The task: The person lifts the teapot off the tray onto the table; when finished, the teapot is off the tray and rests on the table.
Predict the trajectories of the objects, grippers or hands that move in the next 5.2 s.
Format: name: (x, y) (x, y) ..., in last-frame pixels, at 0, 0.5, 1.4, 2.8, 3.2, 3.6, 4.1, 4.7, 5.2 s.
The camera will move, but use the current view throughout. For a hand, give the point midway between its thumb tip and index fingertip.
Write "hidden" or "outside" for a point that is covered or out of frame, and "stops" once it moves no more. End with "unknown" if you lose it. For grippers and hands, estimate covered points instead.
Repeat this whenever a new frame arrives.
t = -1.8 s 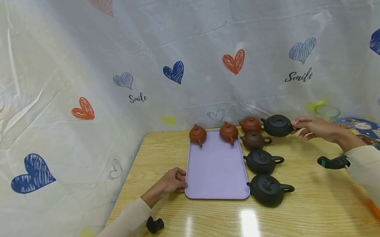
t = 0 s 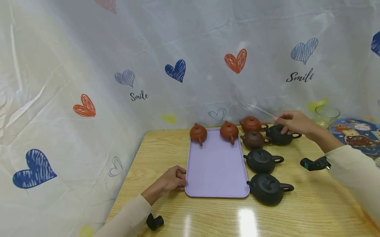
red clay teapot: (198, 134) (198, 134) (198, 133) (205, 132) (218, 130) (239, 131) (270, 142) (285, 144) (285, 149)
right hand: (272, 121) (222, 131) (197, 143) (211, 134) (228, 131) (251, 132) (285, 143) (301, 147) (300, 152)

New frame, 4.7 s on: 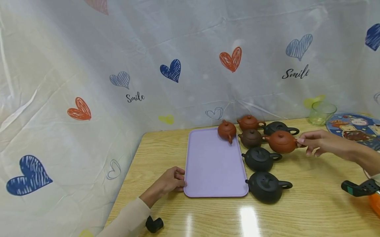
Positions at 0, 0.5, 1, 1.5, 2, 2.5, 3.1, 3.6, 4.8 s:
red clay teapot: (227, 130) (227, 130) (227, 130) (227, 130) (227, 130) (227, 130) (223, 130) (218, 132) (218, 131)
right hand: (299, 144) (298, 149) (299, 151) (301, 142) (267, 134) (233, 132) (227, 125) (224, 134) (222, 137)

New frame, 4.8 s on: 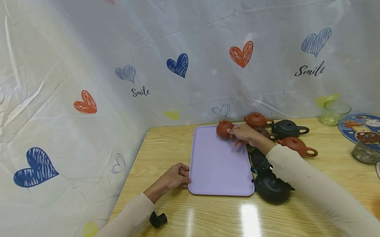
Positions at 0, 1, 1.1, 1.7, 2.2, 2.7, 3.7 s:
red clay teapot: (225, 130) (227, 131) (230, 132) (259, 139) (294, 154) (301, 172) hidden
right hand: (228, 135) (236, 135) (240, 135) (274, 144) (314, 160) (319, 176) unknown

